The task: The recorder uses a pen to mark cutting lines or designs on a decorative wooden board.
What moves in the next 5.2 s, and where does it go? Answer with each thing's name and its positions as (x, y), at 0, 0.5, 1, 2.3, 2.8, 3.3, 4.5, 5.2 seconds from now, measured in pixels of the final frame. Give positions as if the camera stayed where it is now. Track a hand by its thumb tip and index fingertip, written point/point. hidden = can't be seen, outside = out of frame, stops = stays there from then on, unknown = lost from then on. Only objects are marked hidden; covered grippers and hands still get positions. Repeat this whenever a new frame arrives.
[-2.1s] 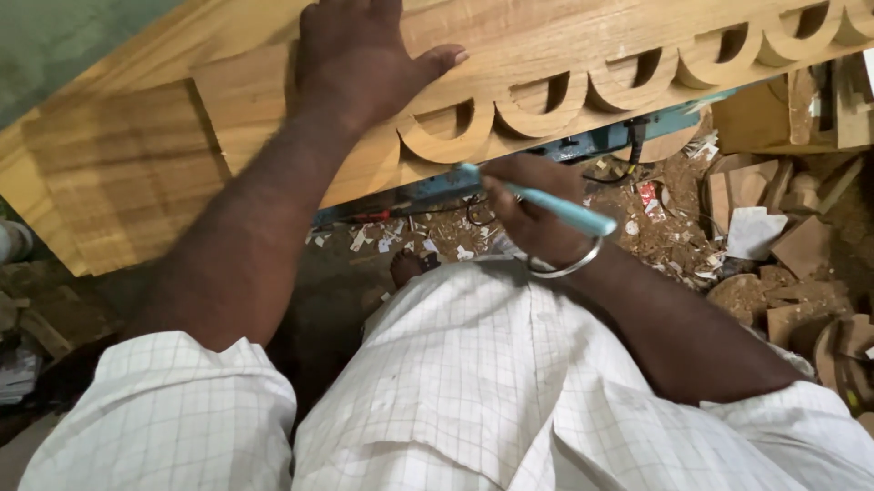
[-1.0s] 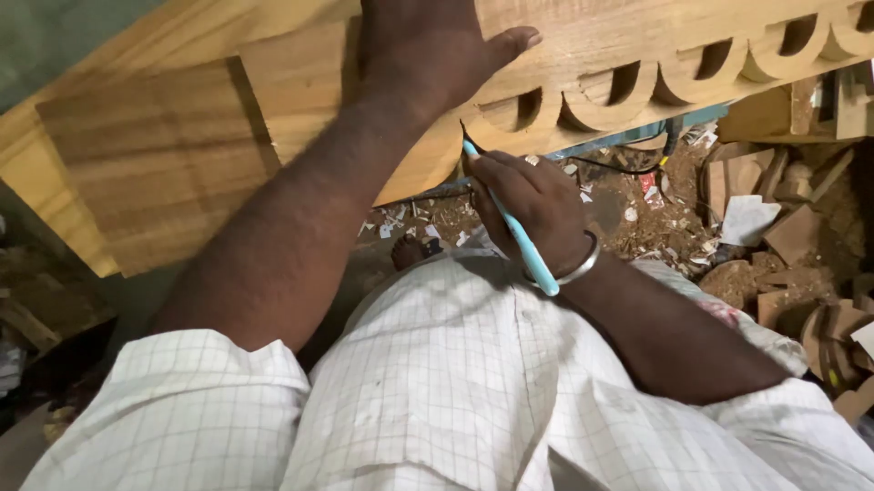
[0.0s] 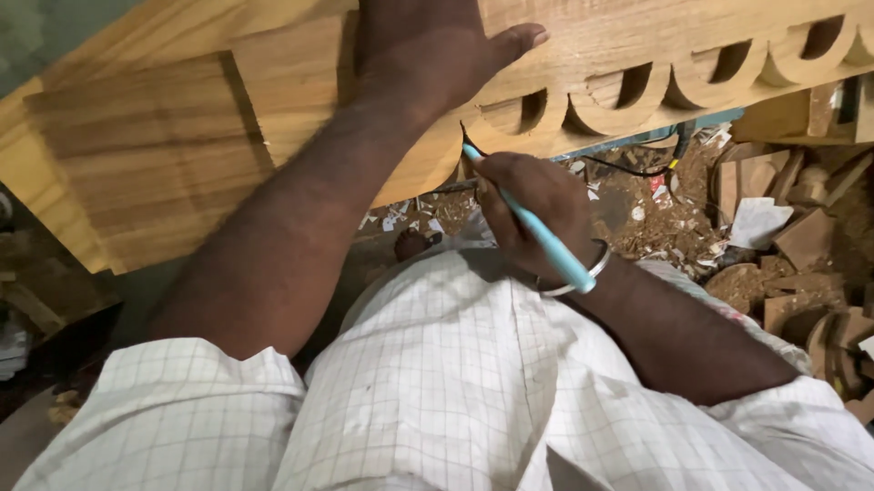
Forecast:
light blue pen: (529, 218) (538, 229) (521, 247) (542, 218) (566, 248) (635, 191) (681, 205) (729, 167)
left hand: (538, 39)/(455, 28) (543, 34)/(463, 30) (543, 36)/(457, 32) (539, 36)/outside unknown
right hand: (487, 189)/(484, 172) (481, 205)/(474, 195) (474, 210)/(472, 205) (493, 184)/(491, 169) (523, 211)/(522, 196) (571, 162)/(567, 157) (654, 173)/(650, 166) (698, 133)/(683, 132)

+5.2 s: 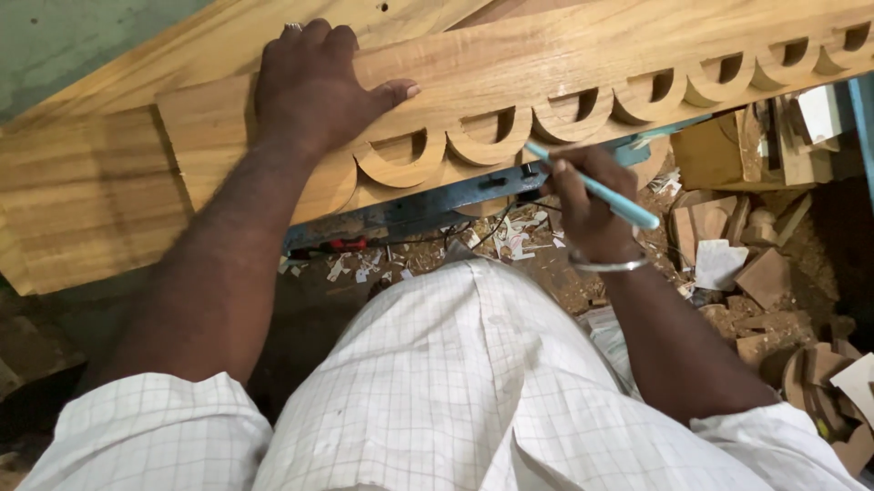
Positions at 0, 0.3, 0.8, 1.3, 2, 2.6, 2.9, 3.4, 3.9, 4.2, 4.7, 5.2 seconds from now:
light blue pen: (591, 184) (602, 174) (543, 112) (165, 99) (183, 71) outside (197, 81) (167, 184) (188, 17) outside (527, 57) (446, 112)
left hand: (412, 94)/(342, 49) (411, 93)/(339, 48) (428, 88)/(364, 40) (416, 62)/(400, 30) (428, 49)/(412, 20) (426, 39)/outside (433, 25)/outside (430, 33)/(419, 28) (436, 53)/(418, 39) (435, 68)/(416, 48) (422, 59)/(380, 18) (406, 56)/(349, 24)
right hand: (561, 156)/(553, 156) (571, 150)/(560, 148) (481, 102)/(490, 81) (182, 169)/(199, 156) (194, 95)/(204, 84) (164, 25)/(170, 22) (203, 106)/(199, 97) (193, 218)/(203, 203) (195, 31)/(215, 22) (172, 2)/(168, 1) (490, 66)/(488, 58) (406, 121)/(404, 107)

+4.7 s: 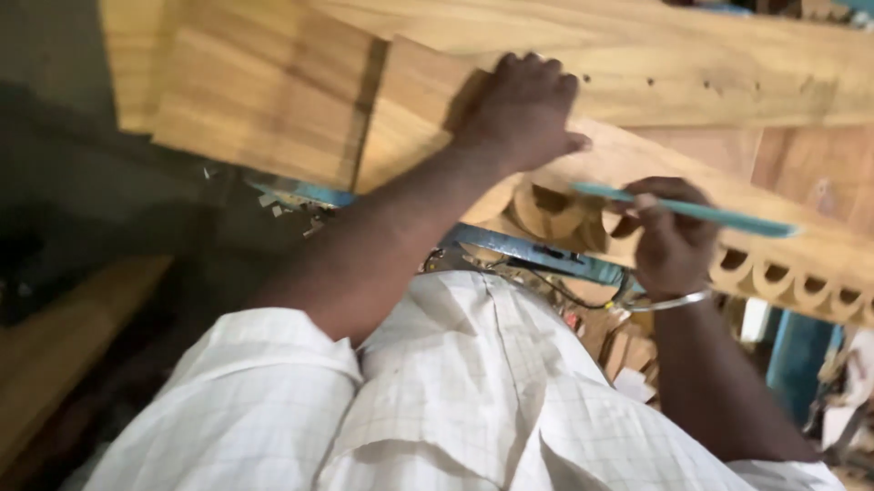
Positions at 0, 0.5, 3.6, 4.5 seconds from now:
light blue pen: (686, 210) (604, 221) (553, 260) (573, 254)
left hand: (585, 153)/(563, 96) (572, 142)/(537, 87) (562, 152)/(533, 88) (570, 154)/(539, 100)
right hand: (647, 197)/(646, 188) (565, 209)/(568, 195) (529, 236)/(528, 220) (539, 229)/(539, 217)

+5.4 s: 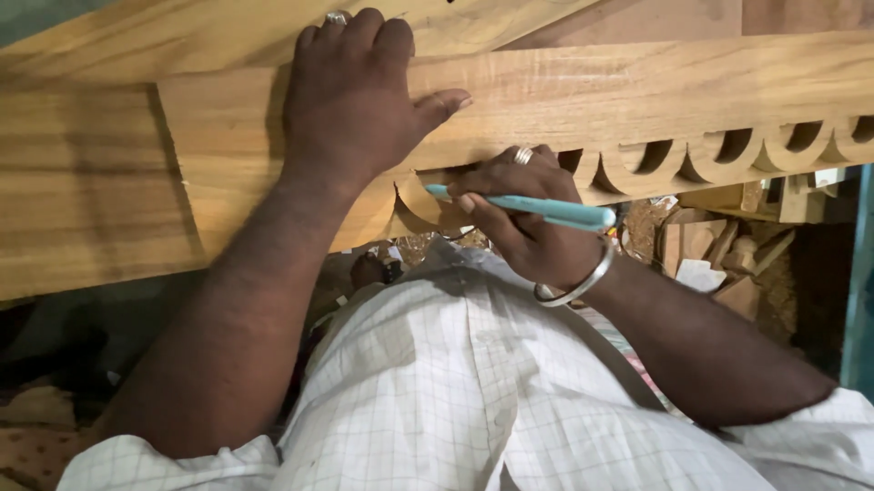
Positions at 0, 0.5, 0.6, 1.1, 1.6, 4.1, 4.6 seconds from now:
light blue pen: (519, 203) (501, 208) (476, 198) (553, 100) (675, 186) (560, 184) (585, 239)
left hand: (462, 102)/(397, 54) (461, 98)/(396, 46) (463, 97)/(397, 45) (473, 100)/(413, 43) (475, 114)/(413, 59) unknown
right hand: (459, 204)/(451, 191) (469, 180)/(480, 176) (462, 181)/(474, 174) (501, 126)/(494, 140) (619, 176)/(618, 173) (542, 194)/(546, 185) (554, 206)/(551, 199)

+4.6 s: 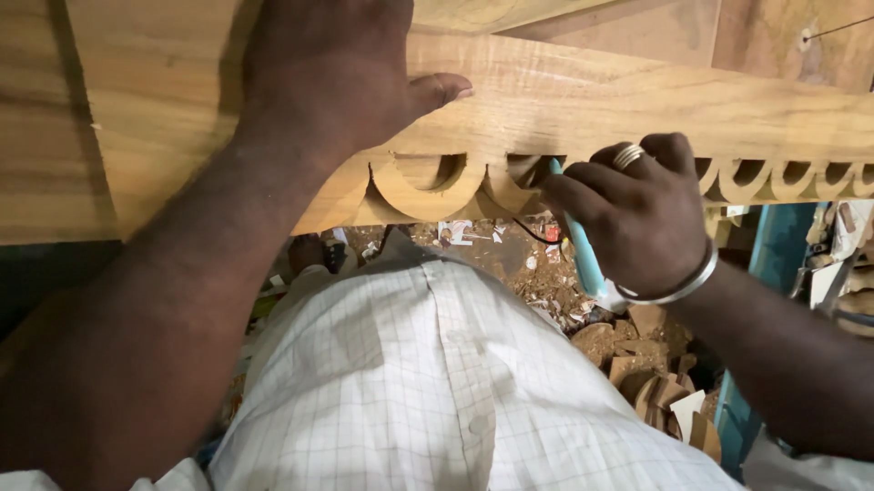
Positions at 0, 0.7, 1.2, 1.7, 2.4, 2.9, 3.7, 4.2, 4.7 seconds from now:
light blue pen: (578, 232) (580, 231) (606, 208) (712, 205) (658, 211) (659, 206) (647, 209) (632, 172) (624, 141)
right hand: (549, 195)/(546, 186) (534, 196)/(531, 187) (555, 178)/(551, 175) (654, 170)/(649, 165) (621, 189)/(615, 179) (628, 164)/(620, 164) (615, 169)/(624, 163) (601, 148)/(619, 160) (575, 153)/(586, 159)

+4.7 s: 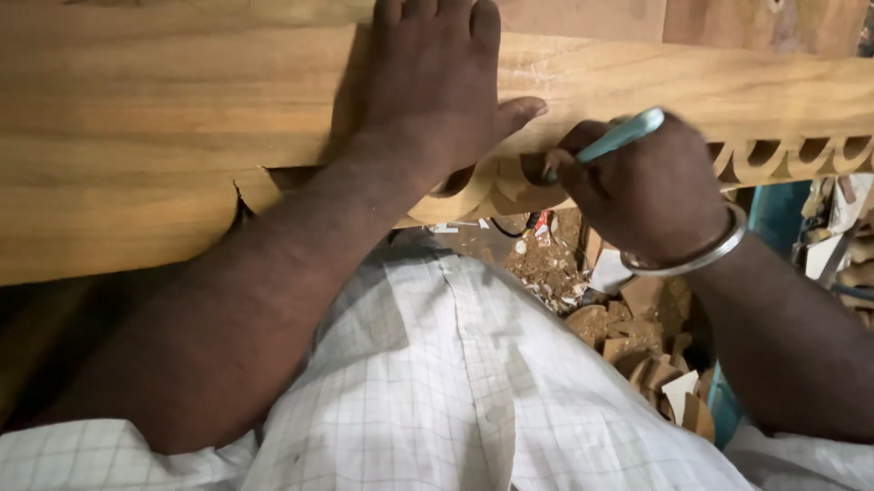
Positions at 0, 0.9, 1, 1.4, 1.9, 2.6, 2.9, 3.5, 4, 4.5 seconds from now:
light blue pen: (604, 145) (636, 165) (630, 157) (626, 183) (617, 176) (753, 189) (713, 197) (652, 217) (610, 214) (614, 209)
left hand: (539, 103)/outside (526, 116)/(464, 16) (524, 113)/(467, 16) (509, 101)/(462, 10) (501, 99)/outside (505, 99)/(453, 0) (516, 94)/(459, 4) (574, 85)/(514, 13) stops
right hand: (556, 155)/(567, 160) (569, 167)/(565, 172) (569, 158)/(566, 161) (578, 175)/(566, 165) (571, 171)/(561, 172) (702, 166)/(690, 158) (671, 180)/(663, 165) (613, 195)/(601, 181) (571, 196)/(567, 187) (577, 187)/(568, 191)

